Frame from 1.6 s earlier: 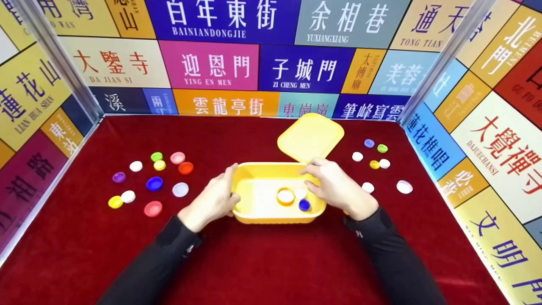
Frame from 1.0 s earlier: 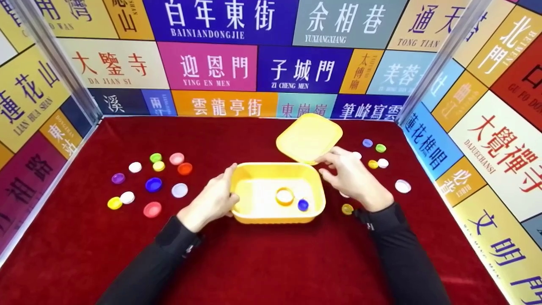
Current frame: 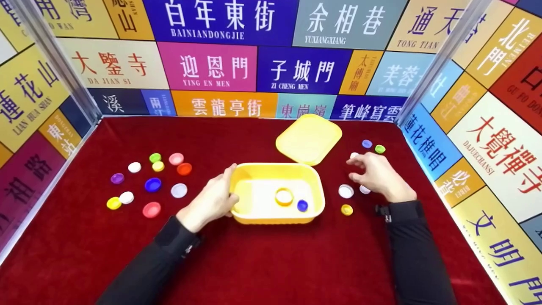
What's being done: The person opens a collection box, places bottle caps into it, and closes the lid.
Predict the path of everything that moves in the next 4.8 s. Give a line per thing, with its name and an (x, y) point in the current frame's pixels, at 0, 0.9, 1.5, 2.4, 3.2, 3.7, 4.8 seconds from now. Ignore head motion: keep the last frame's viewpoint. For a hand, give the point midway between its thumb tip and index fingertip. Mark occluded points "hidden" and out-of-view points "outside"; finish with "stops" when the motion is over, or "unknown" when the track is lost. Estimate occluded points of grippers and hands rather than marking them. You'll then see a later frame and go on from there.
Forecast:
white bottle cap: (365, 189) (363, 186) (357, 178) (326, 170) (297, 196) (291, 209) (291, 209)
right hand: (351, 166) (363, 183) (357, 173) (324, 166) (294, 195) (294, 194) (304, 175)

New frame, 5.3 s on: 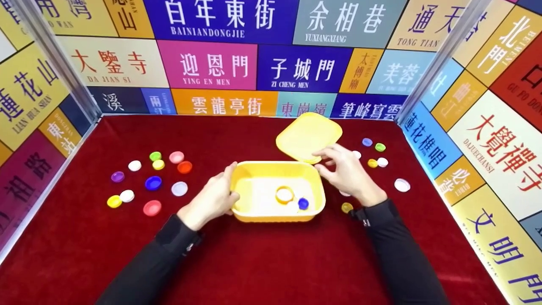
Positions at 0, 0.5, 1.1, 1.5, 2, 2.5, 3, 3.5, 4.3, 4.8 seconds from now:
white bottle cap: (357, 154) (357, 154) (357, 154) (350, 157) (343, 156) (319, 158) (298, 182) (299, 193) stops
right hand: (319, 158) (340, 149) (347, 149) (349, 154) (343, 151) (317, 156) (297, 180) (294, 180) (306, 163) (337, 149)

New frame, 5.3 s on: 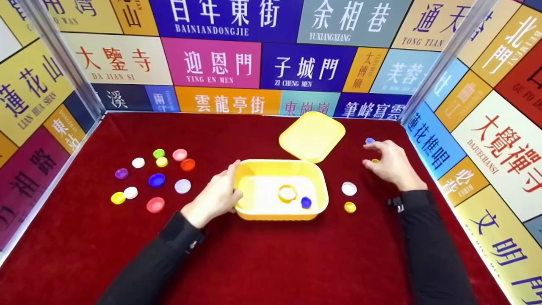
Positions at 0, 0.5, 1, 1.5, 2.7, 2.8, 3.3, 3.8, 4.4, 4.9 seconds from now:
white bottle cap: (385, 161) (385, 162) (383, 165) (382, 164) (304, 173) (300, 182) (305, 203) stops
right hand: (368, 151) (378, 159) (384, 161) (384, 159) (307, 170) (302, 179) (302, 186) (303, 179) (331, 145) (366, 133)

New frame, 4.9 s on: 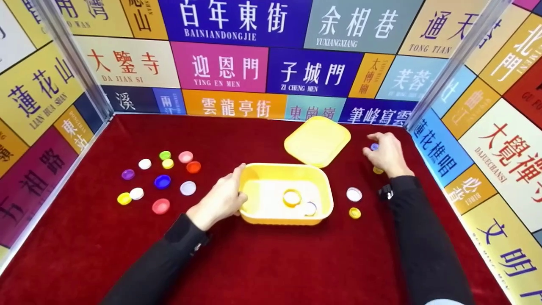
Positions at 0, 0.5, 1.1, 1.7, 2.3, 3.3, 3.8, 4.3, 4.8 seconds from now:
green bottle cap: (388, 153) (388, 153) (380, 156) (358, 153) (333, 150) (302, 184) stops
right hand: (371, 139) (387, 143) (382, 151) (368, 148) (333, 147) (300, 179) (304, 173) (319, 152) (344, 139)

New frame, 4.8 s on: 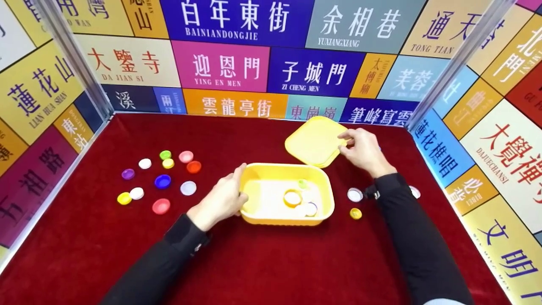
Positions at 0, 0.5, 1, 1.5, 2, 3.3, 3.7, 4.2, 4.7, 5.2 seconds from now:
light blue bottle cap: hidden hidden hidden hidden hidden (333, 157) (302, 177) (285, 186) stops
right hand: (345, 139) (360, 137) (363, 139) (366, 142) (369, 147) (332, 153) (302, 175) (301, 180) (305, 177) (319, 162)

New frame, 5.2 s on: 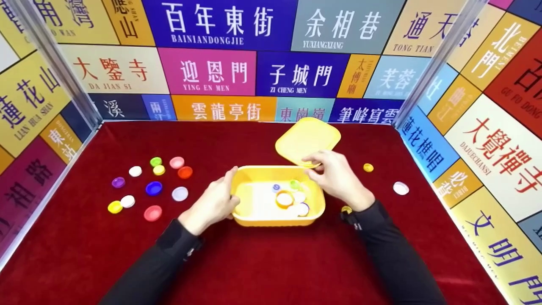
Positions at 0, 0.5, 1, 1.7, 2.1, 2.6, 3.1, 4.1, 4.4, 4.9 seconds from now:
yellow bottle cap: (368, 168) hidden hidden (360, 167) (358, 167) (344, 161) (317, 168) (286, 199) stops
right hand: (309, 162) (337, 149) (354, 154) (359, 163) (358, 164) (345, 157) (317, 165) (298, 186) (300, 184) (308, 176)

